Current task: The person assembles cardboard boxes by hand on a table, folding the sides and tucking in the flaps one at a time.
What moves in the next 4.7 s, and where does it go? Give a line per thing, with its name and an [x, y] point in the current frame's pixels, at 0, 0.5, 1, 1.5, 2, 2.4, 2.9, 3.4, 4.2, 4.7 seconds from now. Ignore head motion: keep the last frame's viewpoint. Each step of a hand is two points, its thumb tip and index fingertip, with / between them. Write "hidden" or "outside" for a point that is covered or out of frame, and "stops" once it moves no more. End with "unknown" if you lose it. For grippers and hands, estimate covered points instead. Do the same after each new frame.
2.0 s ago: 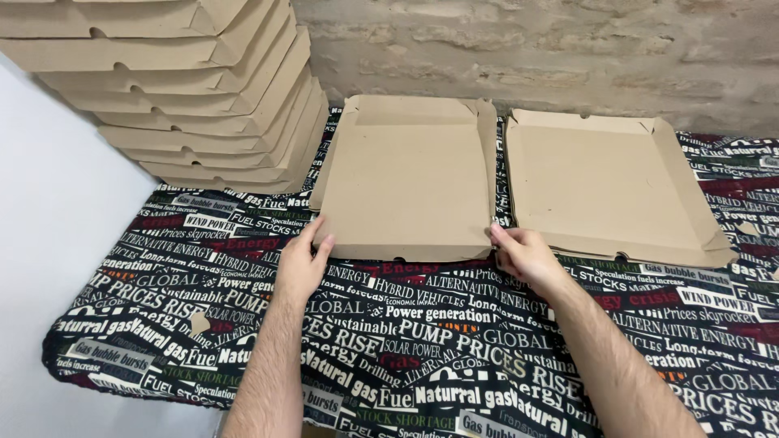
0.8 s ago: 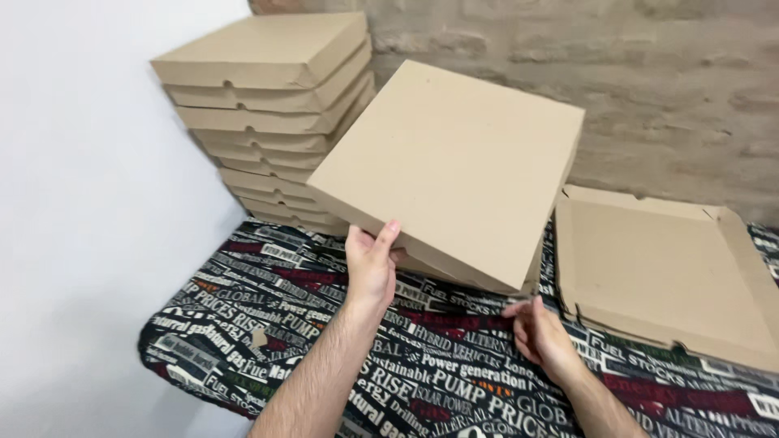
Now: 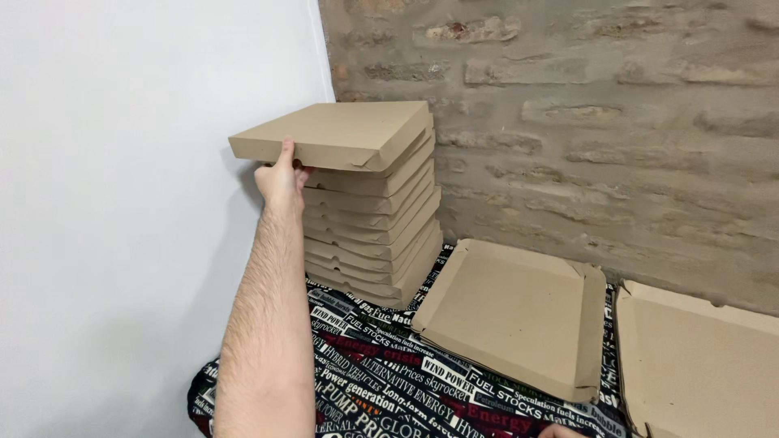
cardboard box base tray: [516, 314] [516, 314] [516, 314] [516, 314] [565, 329] [632, 350] outside outside outside outside
left hand: [289, 131]/[269, 159] [381, 170]/[343, 170] [369, 153]/[344, 164] [537, 387]/[528, 359] [543, 379]/[537, 380] [544, 350]/[543, 346] outside outside outside [553, 402]/[539, 383]

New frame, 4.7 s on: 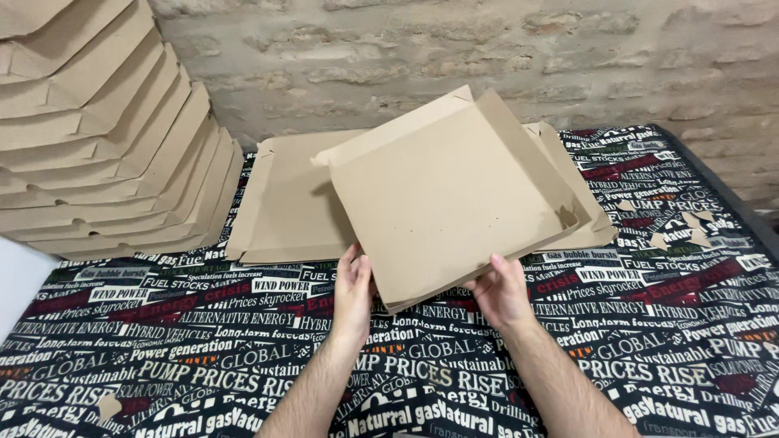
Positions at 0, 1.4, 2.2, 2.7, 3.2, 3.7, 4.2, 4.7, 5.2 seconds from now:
cardboard box base tray: [448, 197] [481, 198] [475, 203] [473, 202] [472, 196] [426, 207] [433, 240] [430, 217] [429, 252]
left hand: [364, 258]/[355, 248] [422, 302]/[412, 273] [423, 297]/[418, 289] [419, 296]/[410, 300] [396, 277]/[378, 264] [342, 259]/[349, 252] [305, 247]/[349, 246] [353, 257]/[352, 244] [321, 252]/[331, 244]
right hand: [490, 263]/[486, 252] [511, 247]/[513, 241] [509, 247]/[508, 241] [504, 247]/[503, 242] [510, 252]/[507, 244] [575, 243]/[511, 220] [523, 238]/[508, 238] [480, 264]/[487, 241] [595, 231]/[531, 213]

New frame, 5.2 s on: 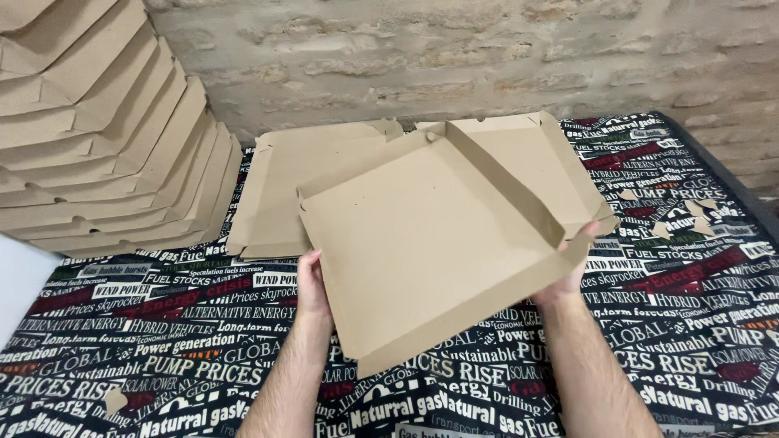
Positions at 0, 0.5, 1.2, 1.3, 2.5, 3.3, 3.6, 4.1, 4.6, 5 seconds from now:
cardboard box base tray: [428, 243] [425, 263] [460, 197] [458, 200] [455, 194] [407, 230] [365, 214] [325, 231] [325, 218] [324, 218]
left hand: [320, 245]/[331, 237] [350, 252]/[354, 251] [425, 297]/[410, 270] [422, 293]/[411, 275] [431, 299]/[415, 286] [319, 243]/[302, 225] [278, 252]/[262, 231] [340, 280]/[317, 254] [378, 277]/[365, 271] [375, 273]/[367, 265]
right hand: [597, 219]/[531, 202] [522, 237]/[507, 238] [522, 230]/[521, 220] [515, 234]/[517, 226] [503, 236]/[508, 225] [504, 222]/[488, 232] [455, 218]/[458, 203] [405, 239]/[407, 210] [461, 225]/[460, 212] [483, 241]/[485, 227]

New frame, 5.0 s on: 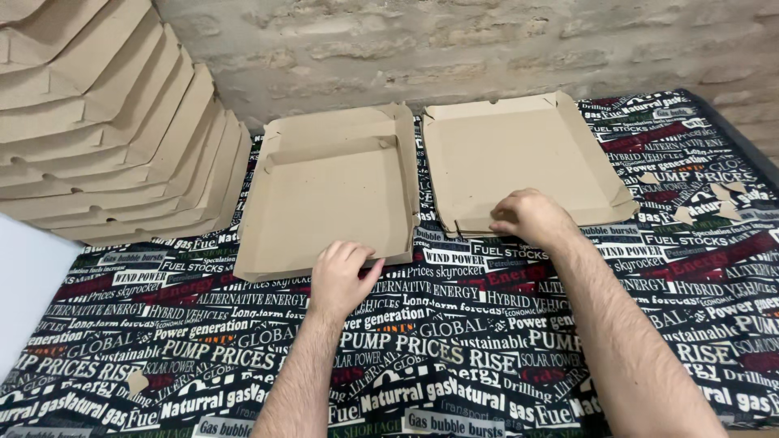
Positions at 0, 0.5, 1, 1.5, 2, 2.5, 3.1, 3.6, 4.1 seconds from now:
notched cardboard box lid: [516, 163] [516, 161] [523, 140] [540, 193] [563, 189] [569, 188] [558, 174] [486, 216] [472, 202]
left hand: [382, 261]/[374, 254] [379, 260]/[371, 256] [376, 259]/[370, 256] [446, 252]/[437, 226] [468, 235]/[467, 233] [482, 250]/[479, 228] [408, 221]/[396, 211] [342, 244]/[340, 236] [348, 230]/[337, 196]
right hand: [492, 229]/[495, 214] [498, 229]/[501, 215] [528, 175]/[527, 169] [530, 223]/[533, 217] [524, 227]/[528, 226] [521, 231]/[525, 229] [538, 227]/[524, 241] [622, 183]/[556, 176] [558, 193]/[539, 206]

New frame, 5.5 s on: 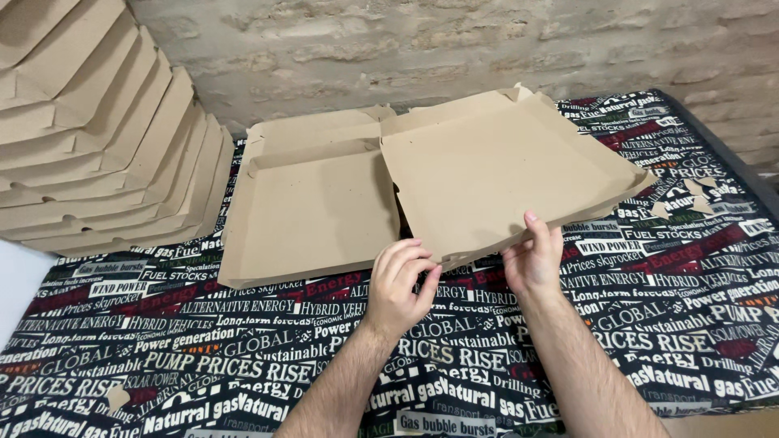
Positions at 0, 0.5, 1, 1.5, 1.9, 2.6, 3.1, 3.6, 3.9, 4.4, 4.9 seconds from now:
notched cardboard box lid: [502, 176] [504, 169] [468, 168] [456, 205] [460, 201] [497, 177] [495, 175] [491, 170] [495, 163] [456, 173] [462, 200]
left hand: [440, 265]/[435, 267] [445, 270]/[432, 260] [372, 233]/[359, 218] [330, 230]/[335, 219] [310, 217]/[322, 209] [455, 277]/[451, 274] [450, 271]/[446, 271] [454, 274]/[450, 276] [420, 251]/[398, 230] [371, 230]/[365, 222] [344, 228]/[347, 217]
right hand: [531, 216]/[540, 205] [532, 222]/[543, 211] [557, 231]/[525, 184] [573, 197]/[548, 200] [561, 209]/[547, 210] [551, 211]/[549, 209] [547, 212]/[546, 208] [538, 213]/[539, 208] [555, 210]/[549, 205] [625, 236]/[540, 172] [591, 188]/[546, 187]

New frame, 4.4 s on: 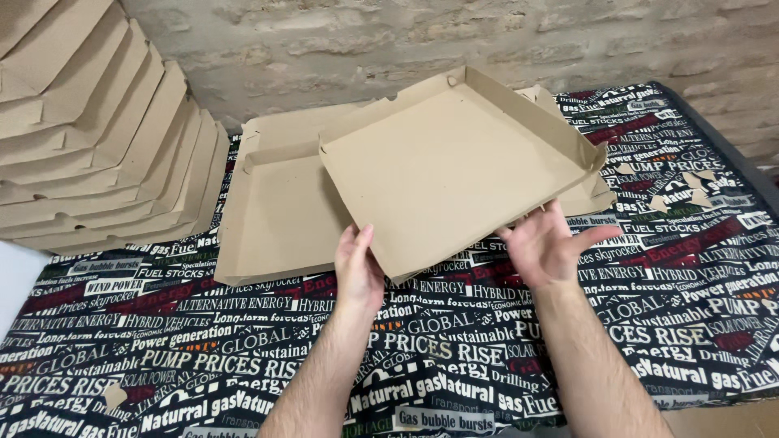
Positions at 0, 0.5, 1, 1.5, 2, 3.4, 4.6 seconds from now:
notched cardboard box lid: [453, 168] [458, 195] [474, 156] [481, 168] [482, 169] [460, 185] [394, 71]
left hand: [367, 226]/[362, 217] [340, 224]/[343, 213] [373, 233]/[359, 228] [442, 264]/[433, 255] [437, 261]/[429, 263] [343, 229]/[336, 208] [257, 282]/[242, 269]
right hand: [622, 230]/[538, 166] [589, 182]/[543, 181] [552, 191]/[536, 185] [507, 210]/[516, 206] [508, 210]/[514, 206] [561, 201]/[550, 202] [428, 80]/[429, 63]

